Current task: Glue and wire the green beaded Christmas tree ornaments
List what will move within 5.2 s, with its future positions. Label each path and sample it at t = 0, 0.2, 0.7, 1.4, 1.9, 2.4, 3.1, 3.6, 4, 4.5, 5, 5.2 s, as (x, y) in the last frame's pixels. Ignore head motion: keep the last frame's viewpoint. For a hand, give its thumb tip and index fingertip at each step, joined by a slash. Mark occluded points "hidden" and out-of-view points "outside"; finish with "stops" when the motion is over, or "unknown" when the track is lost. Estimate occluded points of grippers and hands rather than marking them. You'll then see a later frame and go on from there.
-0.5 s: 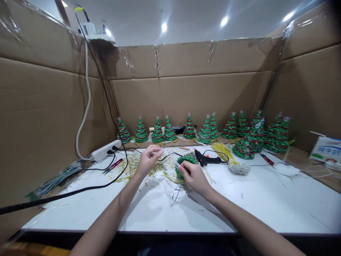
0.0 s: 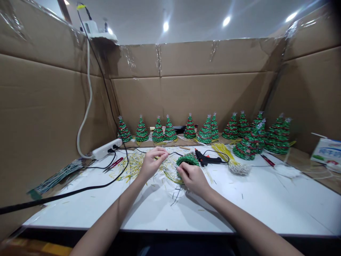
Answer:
left hand: (168, 155)/(170, 158) (169, 155)/(170, 158) (166, 153)/(167, 154) (164, 152)/(164, 151) (166, 153)/(165, 160) (150, 144)/(148, 155) (151, 144)/(149, 155) (169, 161)/(167, 162) (169, 160)/(168, 162) (165, 155)/(164, 157) (169, 161)/(167, 157) (171, 161)/(170, 163)

